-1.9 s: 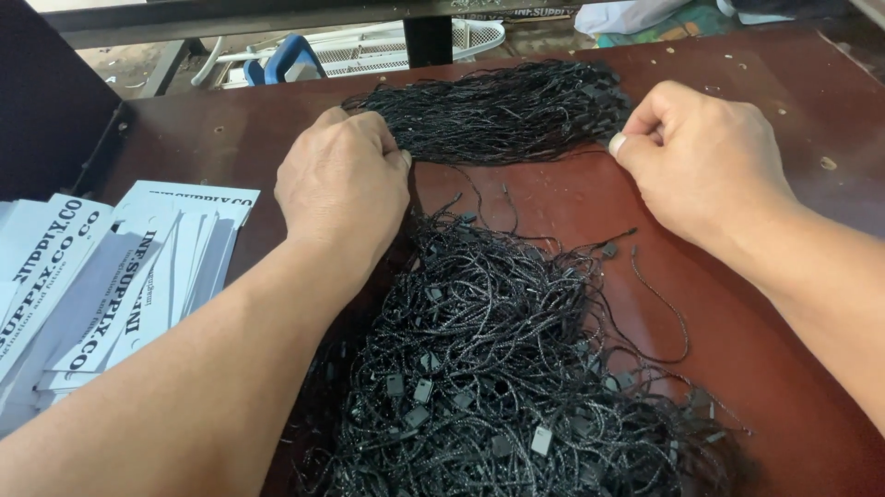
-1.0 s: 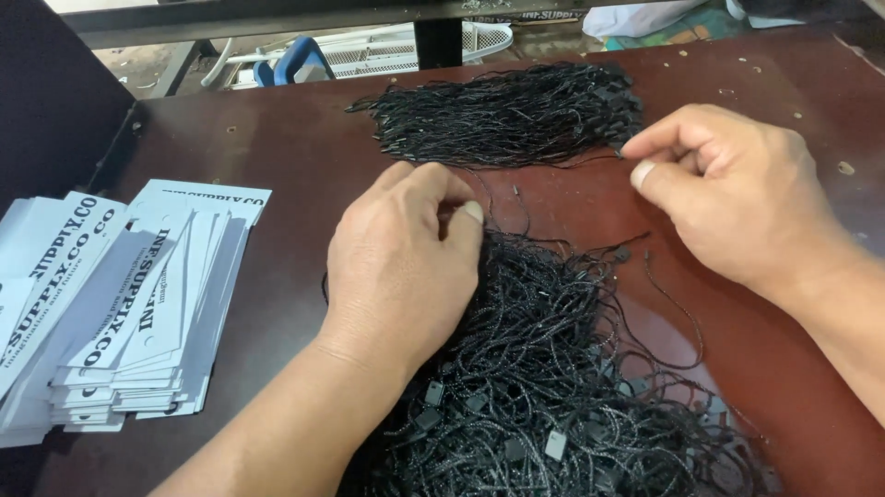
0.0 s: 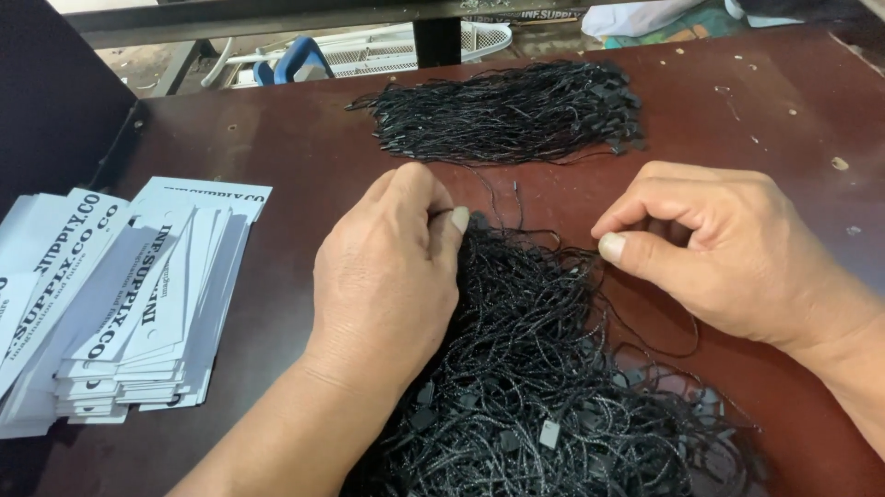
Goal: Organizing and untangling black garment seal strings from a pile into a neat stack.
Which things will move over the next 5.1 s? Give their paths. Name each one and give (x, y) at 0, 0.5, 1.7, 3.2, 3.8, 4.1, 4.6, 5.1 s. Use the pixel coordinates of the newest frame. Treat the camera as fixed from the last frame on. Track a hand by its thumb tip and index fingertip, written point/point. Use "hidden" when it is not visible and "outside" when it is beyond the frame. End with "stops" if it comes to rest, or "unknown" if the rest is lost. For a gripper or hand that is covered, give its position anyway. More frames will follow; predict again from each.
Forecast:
black seal string: (694, 344) (683, 332) (617, 150) (521, 158) (545, 154) (545, 154) (555, 159) (530, 152)
left hand: (452, 216)/(434, 228) (442, 221)/(457, 210) (576, 180)/(581, 238) (408, 152)/(397, 165) (522, 172)/(519, 199) (510, 179)/(506, 198) (539, 178)/(551, 177) (441, 207)/(471, 203)
right hand: (605, 238)/(604, 247) (648, 194)/(633, 198) (676, 115)/(656, 106) (645, 136)/(632, 144) (666, 122)/(647, 127) (673, 123)/(654, 131) (669, 124)/(656, 132) (621, 233)/(606, 219)

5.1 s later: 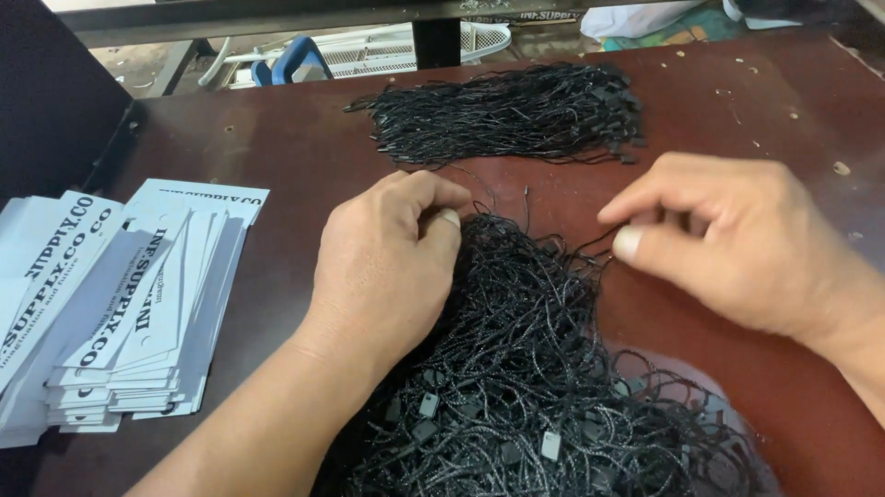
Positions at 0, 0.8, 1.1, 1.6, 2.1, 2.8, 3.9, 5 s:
left hand: (441, 214)/(471, 210) (460, 228)/(465, 222) (469, 246)/(461, 250) (478, 249)/(474, 246) (455, 233)/(465, 230) (452, 224)/(468, 227) (455, 253)/(426, 305) (463, 214)/(444, 229)
right hand: (623, 241)/(607, 227) (603, 277)/(578, 235) (600, 269)/(582, 256) (508, 254)/(510, 251) (559, 223)/(547, 210) (575, 210)/(585, 210) (604, 231)/(578, 223) (598, 241)/(578, 237)

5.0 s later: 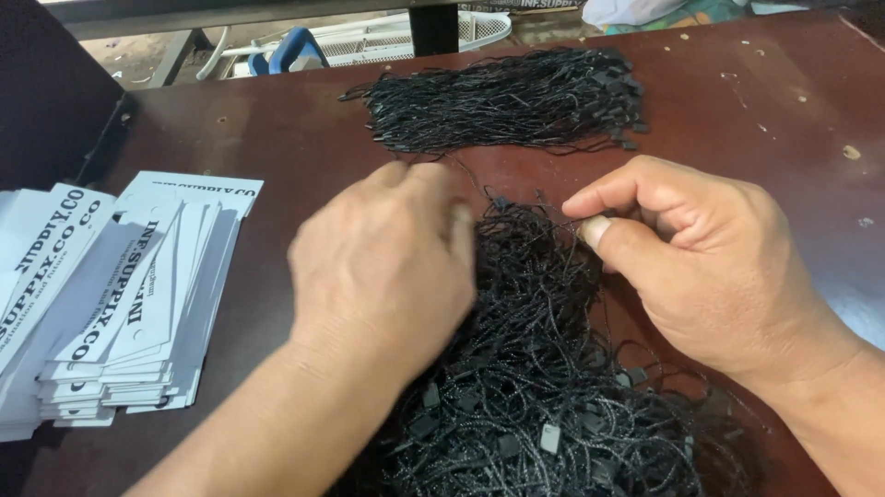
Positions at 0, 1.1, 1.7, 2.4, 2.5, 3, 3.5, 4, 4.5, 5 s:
left hand: (457, 204)/(438, 220) (492, 266)/(504, 235) (417, 274)/(465, 274) (420, 272)/(444, 253) (437, 257)/(463, 238) (412, 226)/(442, 217) (403, 221)/(438, 220) (461, 207)/(456, 224) (486, 180)/(466, 197) (526, 235)/(507, 247)
right hand: (595, 230)/(575, 226) (591, 219)/(591, 215) (583, 211)/(551, 200) (550, 257)/(500, 248) (553, 257)/(501, 249) (571, 259)/(529, 261) (628, 268)/(584, 290) (554, 207)/(529, 197) (642, 170)/(620, 151) (645, 251)/(623, 250)

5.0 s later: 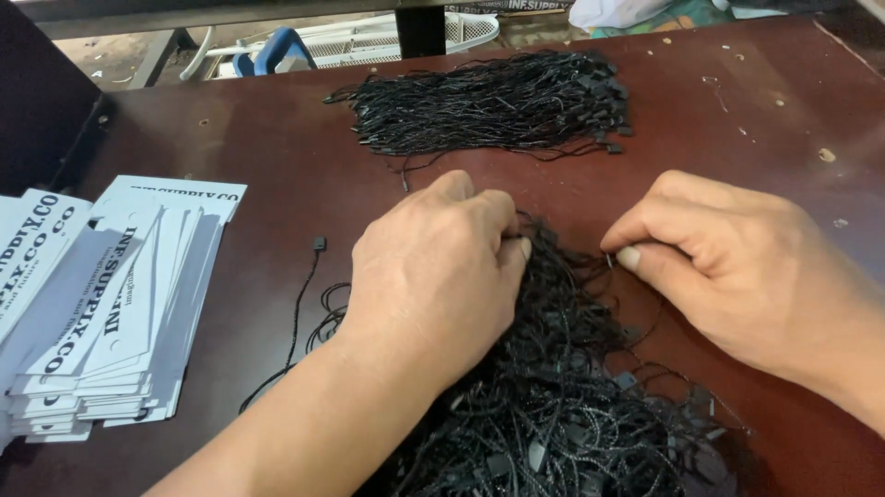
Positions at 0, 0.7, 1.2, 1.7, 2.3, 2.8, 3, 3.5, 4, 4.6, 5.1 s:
black seal string: (296, 324) (296, 324) (296, 324) (296, 324) (296, 324) (296, 324) (284, 308) (296, 307) (534, 284) (531, 126) hidden
left hand: (515, 236)/(496, 248) (542, 278)/(508, 248) (423, 245)/(378, 267) (501, 290)/(469, 304) (619, 435)/(562, 320) (618, 444)/(568, 310) (620, 443)/(569, 323) (616, 441)/(575, 314) (548, 356)/(546, 363) (416, 143)/(444, 172) (517, 271)/(492, 297)
right hand: (632, 251)/(611, 250) (647, 228)/(628, 216) (648, 240)/(631, 236) (636, 239)/(621, 229) (398, 253)/(367, 247) (344, 245)/(325, 231) (330, 254)/(318, 234) (339, 241)/(357, 242) (523, 173)/(512, 175) (641, 85)/(626, 79) (614, 263)/(595, 267)

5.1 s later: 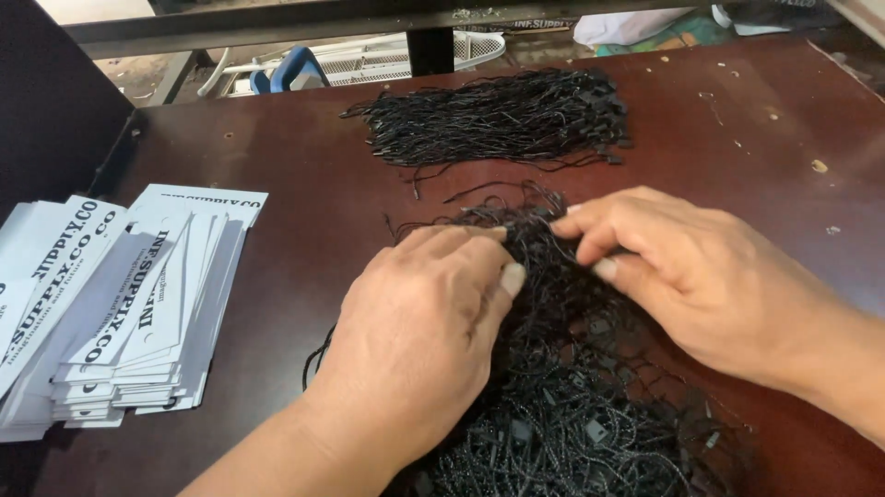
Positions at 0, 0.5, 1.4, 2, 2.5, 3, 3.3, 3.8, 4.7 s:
tangled pile of black seal strings: (514, 366) (513, 385) (508, 377) stops
black seal string: hidden (563, 274) (522, 207) (504, 178) (501, 178) (501, 178) (503, 165) stops
left hand: (515, 270)/(492, 295) (503, 259)/(449, 312) (415, 191)/(413, 230) (391, 179)/(394, 197) (343, 183)/(357, 143) (517, 262)/(473, 210) (500, 233)/(455, 189) (514, 220)/(481, 193) (500, 216)/(505, 217)
right hand: (608, 264)/(590, 268) (637, 267)/(619, 266) (628, 174)/(614, 181) (614, 155)/(616, 151) (661, 144)/(635, 143) (604, 239)/(584, 187) (582, 226)/(578, 173) (579, 223)/(562, 181) (570, 236)/(571, 242)

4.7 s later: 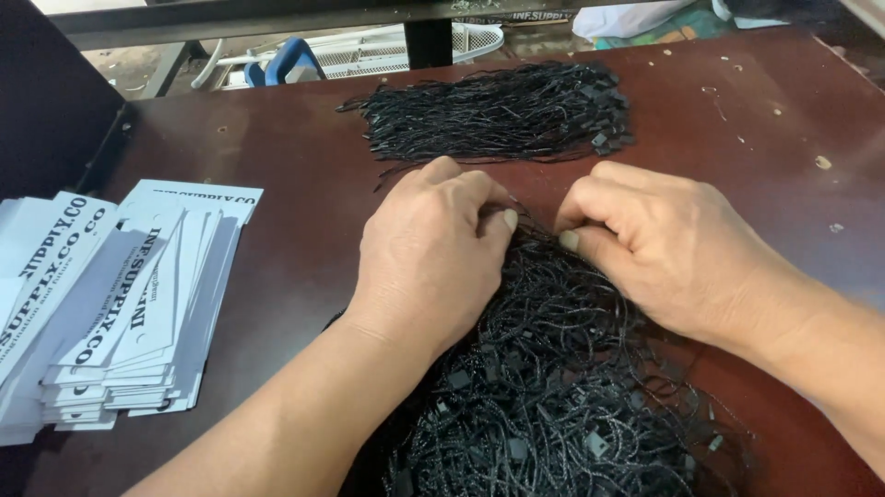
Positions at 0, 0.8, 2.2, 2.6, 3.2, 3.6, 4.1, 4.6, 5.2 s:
black seal string: (539, 229) (557, 223) (612, 120) (516, 170) (514, 170) (512, 160) stops
left hand: (502, 212)/(507, 213) (495, 198)/(505, 208) (502, 150)/(499, 193) (380, 180)/(391, 196) (404, 172)/(402, 185) (407, 157)/(387, 165) (400, 144)/(386, 163) (471, 175)/(479, 192) (525, 243)/(503, 254)
right hand: (573, 233)/(574, 239) (615, 208)/(632, 221) (747, 90)/(747, 69) (648, 161)/(635, 172) (627, 159)/(632, 168) (614, 143)/(629, 158) (626, 132)/(629, 150) (628, 203)/(624, 206) (610, 307)/(637, 308)

